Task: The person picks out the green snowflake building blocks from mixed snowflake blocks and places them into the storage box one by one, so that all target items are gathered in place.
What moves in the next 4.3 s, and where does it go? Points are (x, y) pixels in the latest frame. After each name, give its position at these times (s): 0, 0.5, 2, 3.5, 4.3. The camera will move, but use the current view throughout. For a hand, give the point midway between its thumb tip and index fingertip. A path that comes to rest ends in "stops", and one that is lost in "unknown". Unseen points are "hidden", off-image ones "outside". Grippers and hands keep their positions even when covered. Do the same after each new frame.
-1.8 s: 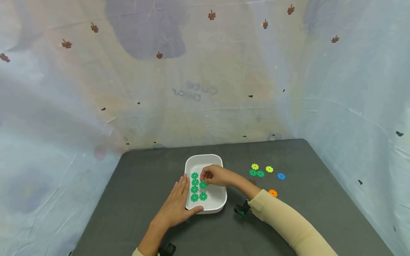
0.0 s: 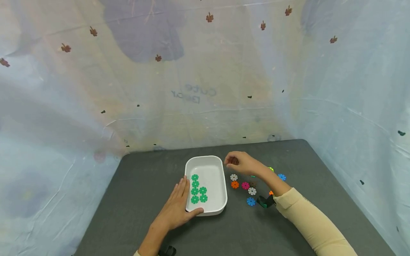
green snowflake block: (253, 174) (253, 174) (253, 173) (223, 171) (205, 177)
right hand: (224, 167) (246, 168) (251, 175) (221, 170) (203, 175)

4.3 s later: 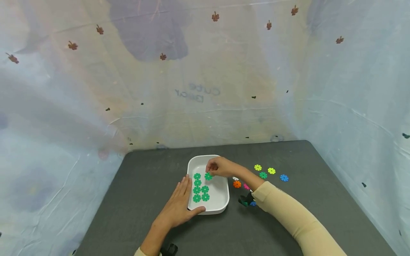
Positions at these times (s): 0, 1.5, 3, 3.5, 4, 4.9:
green snowflake block: (263, 175) (263, 175) (263, 175) (263, 175) (258, 176) (223, 169)
right hand: (206, 174) (204, 176) (259, 175) (261, 177) (257, 175) (221, 167)

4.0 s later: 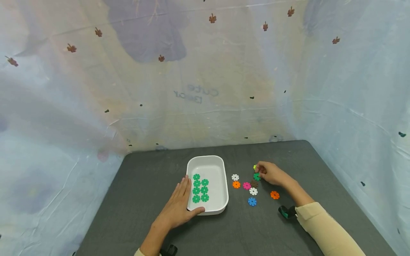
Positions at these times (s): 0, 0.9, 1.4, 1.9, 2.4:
green snowflake block: (257, 176) (222, 169) (208, 172) (204, 174) (204, 175)
right hand: (256, 175) (220, 167) (206, 170) (201, 171) (201, 173)

